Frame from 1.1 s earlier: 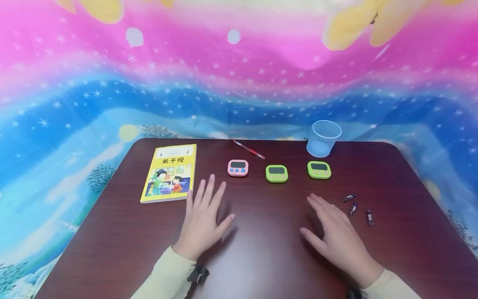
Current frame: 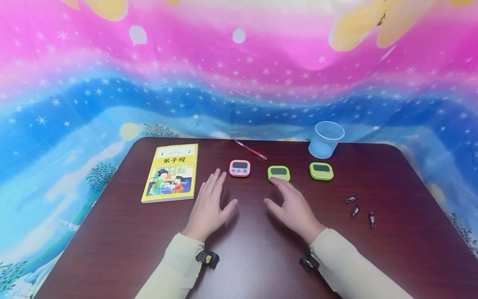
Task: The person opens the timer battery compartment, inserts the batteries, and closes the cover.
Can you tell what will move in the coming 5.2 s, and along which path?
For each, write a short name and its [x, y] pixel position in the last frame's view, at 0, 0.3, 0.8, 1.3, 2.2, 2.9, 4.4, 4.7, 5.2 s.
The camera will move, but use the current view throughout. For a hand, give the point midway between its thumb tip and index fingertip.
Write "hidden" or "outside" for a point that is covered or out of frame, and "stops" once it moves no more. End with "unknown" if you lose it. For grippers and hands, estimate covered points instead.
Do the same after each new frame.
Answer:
pink digital timer: [240, 168] [240, 168] [240, 168] [239, 168] [238, 172] [251, 183] [278, 206] [279, 208] [282, 211]
left hand: [232, 187] [231, 182] [230, 175] [232, 168] [237, 171] [250, 183] [277, 207] [277, 209] [284, 215]
right hand: [270, 189] [263, 184] [252, 179] [245, 172] [249, 173] [262, 184] [286, 208] stops

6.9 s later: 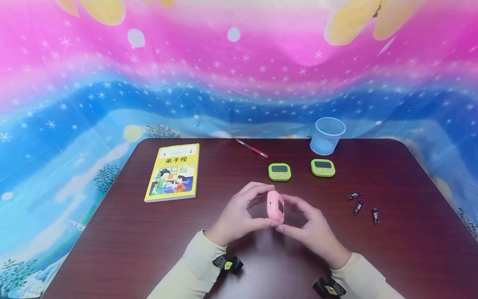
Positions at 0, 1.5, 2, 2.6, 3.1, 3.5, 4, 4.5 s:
pink digital timer: [276, 208] [275, 195] [278, 197] [283, 203] [285, 210] [282, 203] stops
right hand: [280, 212] [289, 201] [291, 200] [295, 197] [294, 199] [299, 196] [293, 204] [297, 198]

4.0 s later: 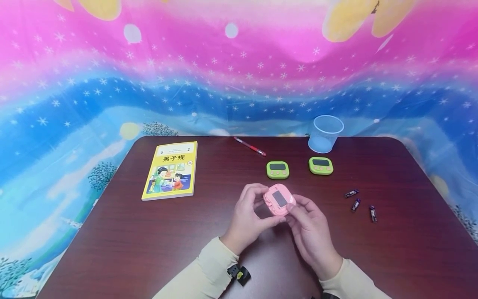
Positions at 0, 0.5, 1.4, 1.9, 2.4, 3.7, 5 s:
pink digital timer: [279, 200] [283, 200] [281, 208] [278, 213] [278, 216] [276, 215] [276, 210]
pink battery cover: hidden hidden [281, 198] [278, 203] [278, 206] [276, 205] [292, 196]
right hand: [291, 202] [295, 196] [290, 198] [284, 205] [282, 208] [282, 205] [300, 196]

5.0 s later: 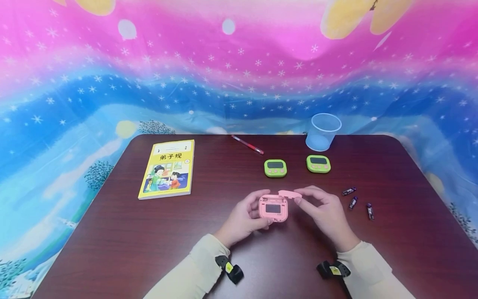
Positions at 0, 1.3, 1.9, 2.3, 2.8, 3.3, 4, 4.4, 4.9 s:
pink digital timer: [273, 208] [262, 205] stops
pink battery cover: [290, 194] [299, 200] stops
black and purple battery: [349, 191] [349, 191] [349, 191] [349, 191] [349, 191] [349, 191] [347, 189] [341, 178] [300, 187]
left hand: [274, 207] [263, 204] [263, 204] [263, 204] [263, 204] [263, 204] [263, 204] [263, 204] [267, 206]
right hand: [298, 195] [307, 199] [312, 201] [314, 200] [332, 187] [354, 183] [355, 191] [349, 181] [309, 190]

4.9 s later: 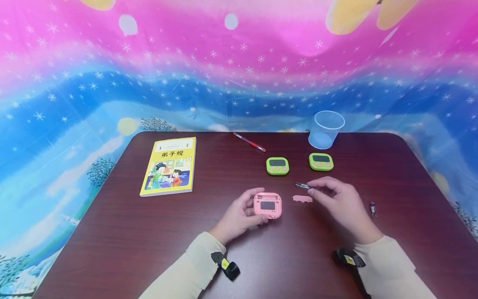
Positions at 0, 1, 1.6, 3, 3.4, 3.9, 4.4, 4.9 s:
pink digital timer: [267, 205] [275, 212] stops
pink battery cover: [302, 199] hidden hidden [297, 197] [302, 198] [301, 199] [294, 196] [281, 202]
black and purple battery: [303, 186] [274, 203] [275, 205] stops
left hand: [269, 205] [276, 211] [276, 212] [277, 213] stops
right hand: [312, 188] [286, 202] [288, 204] [300, 198] [307, 198] [308, 204] [303, 196] [290, 203]

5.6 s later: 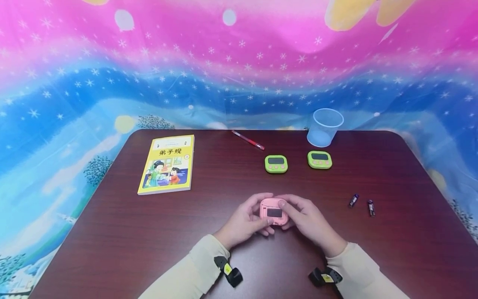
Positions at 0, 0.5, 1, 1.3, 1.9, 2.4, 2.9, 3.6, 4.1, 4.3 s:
pink digital timer: [274, 212] [271, 213] [270, 213] [271, 213] [266, 206] [269, 209] [273, 198] [267, 180] stops
pink battery cover: [274, 203] [272, 203] [270, 204] [271, 204] [267, 196] [269, 199] hidden hidden hidden hidden
left hand: [276, 208] [270, 204] [270, 204] [270, 204] [263, 197] [267, 199] [272, 193] [270, 176] [263, 173] [259, 173]
right hand: [279, 203] [277, 201] [277, 206] [278, 205] [273, 208] [272, 209] [272, 195] [270, 182] [273, 181] [274, 180]

